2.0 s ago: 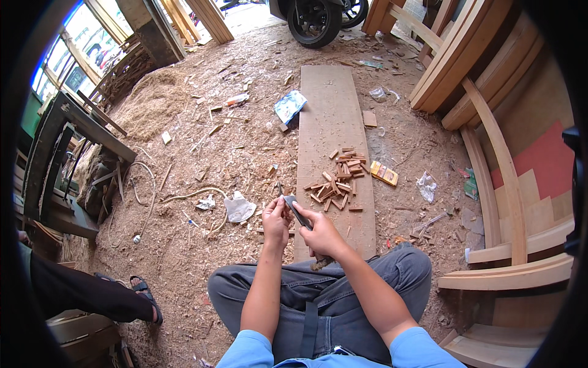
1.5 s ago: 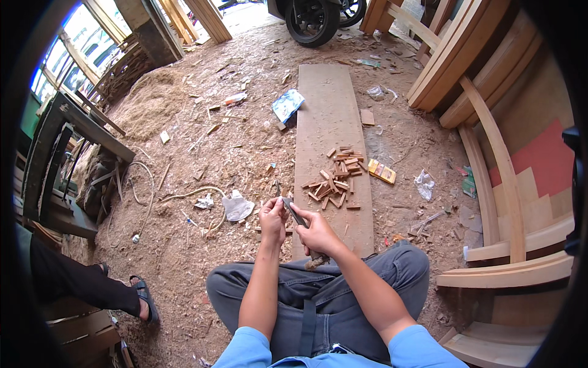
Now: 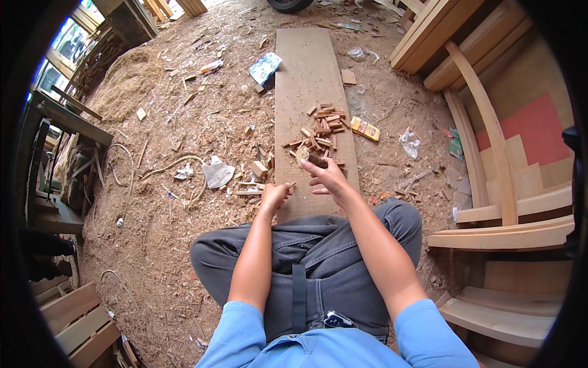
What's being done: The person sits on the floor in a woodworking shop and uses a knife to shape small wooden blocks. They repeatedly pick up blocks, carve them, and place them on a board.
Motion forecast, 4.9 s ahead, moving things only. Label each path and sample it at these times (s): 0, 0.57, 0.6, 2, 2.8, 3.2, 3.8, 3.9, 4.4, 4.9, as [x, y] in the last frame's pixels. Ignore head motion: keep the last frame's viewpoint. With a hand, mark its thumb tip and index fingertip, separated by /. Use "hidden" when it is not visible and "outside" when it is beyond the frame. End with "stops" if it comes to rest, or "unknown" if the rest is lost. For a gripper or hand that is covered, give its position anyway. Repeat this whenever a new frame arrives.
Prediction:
chisel-like knife with worn wooden handle: [317, 161] [315, 170] [314, 170] [304, 158] [295, 160] stops
right hand: [304, 165]/[317, 163] [312, 162]/[322, 152] [309, 162]/[320, 149] [291, 144]/[300, 143] [287, 144]/[288, 143] stops

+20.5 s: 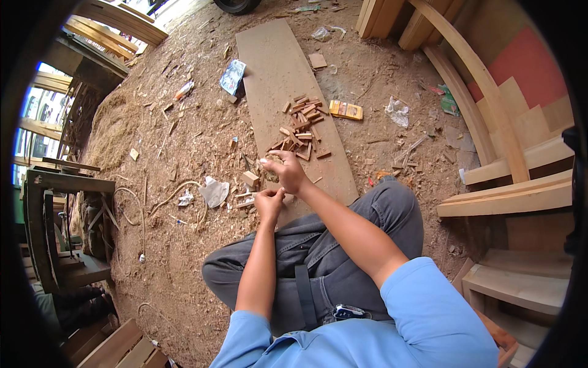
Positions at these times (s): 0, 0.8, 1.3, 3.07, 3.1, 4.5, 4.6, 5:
chisel-like knife with worn wooden handle: [273, 171] [273, 173] [274, 174] [275, 167] [276, 166] [328, 194] [318, 197] [331, 209]
small brown wooden block: [286, 191] [285, 192] [286, 192] [284, 192] [284, 192] [243, 159] [240, 160] [248, 164]
left hand: [283, 189]/[281, 194] [282, 189]/[281, 194] [283, 190]/[281, 195] [278, 189]/[279, 194] [277, 188]/[278, 192] [237, 175]/[238, 165] [234, 176]/[236, 164] [242, 182]/[242, 169]
right hand: [264, 162]/[263, 154] [263, 163]/[263, 158] [265, 161]/[265, 156] [266, 157]/[266, 153] [267, 155]/[269, 151] [332, 200]/[331, 196] [320, 205]/[316, 196] [317, 223]/[314, 198]

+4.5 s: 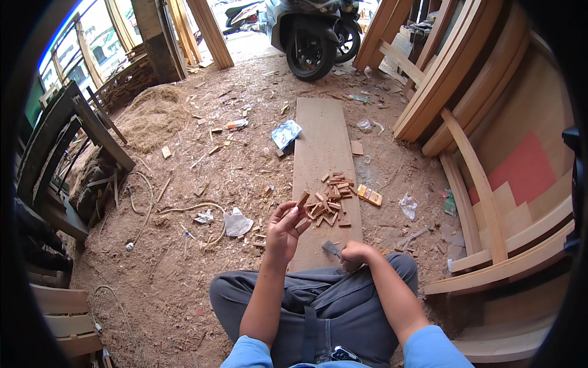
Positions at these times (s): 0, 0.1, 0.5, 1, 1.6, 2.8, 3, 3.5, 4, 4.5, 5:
chisel-like knife with worn wooden handle: [341, 257] [335, 255] [364, 254] [364, 256] [345, 265] [369, 243] [339, 253] [335, 254] [377, 209] [329, 255] [378, 187]
small brown wooden block: [302, 201] [301, 200] [314, 204] [329, 210] [326, 211] [315, 204] [316, 204] [321, 207] [316, 208] [315, 208] [335, 220]
left hand: [293, 211]/[295, 204] [292, 210]/[295, 202] [304, 215]/[306, 206] [315, 222]/[320, 212] [321, 223]/[325, 214] [312, 212]/[315, 210] [309, 214]/[312, 211] [317, 217]/[320, 214] [314, 216]/[317, 213] [310, 216]/[313, 211] [333, 226]/[335, 224]
right hand: [343, 261]/[342, 259] [336, 261]/[332, 255] [352, 261]/[351, 245] [352, 256]/[372, 207] [335, 266]/[341, 223] [359, 234]/[365, 198] [332, 258]/[336, 222] [329, 258]/[330, 222] [367, 203]/[376, 171] [322, 258]/[322, 221] [373, 181]/[391, 154]

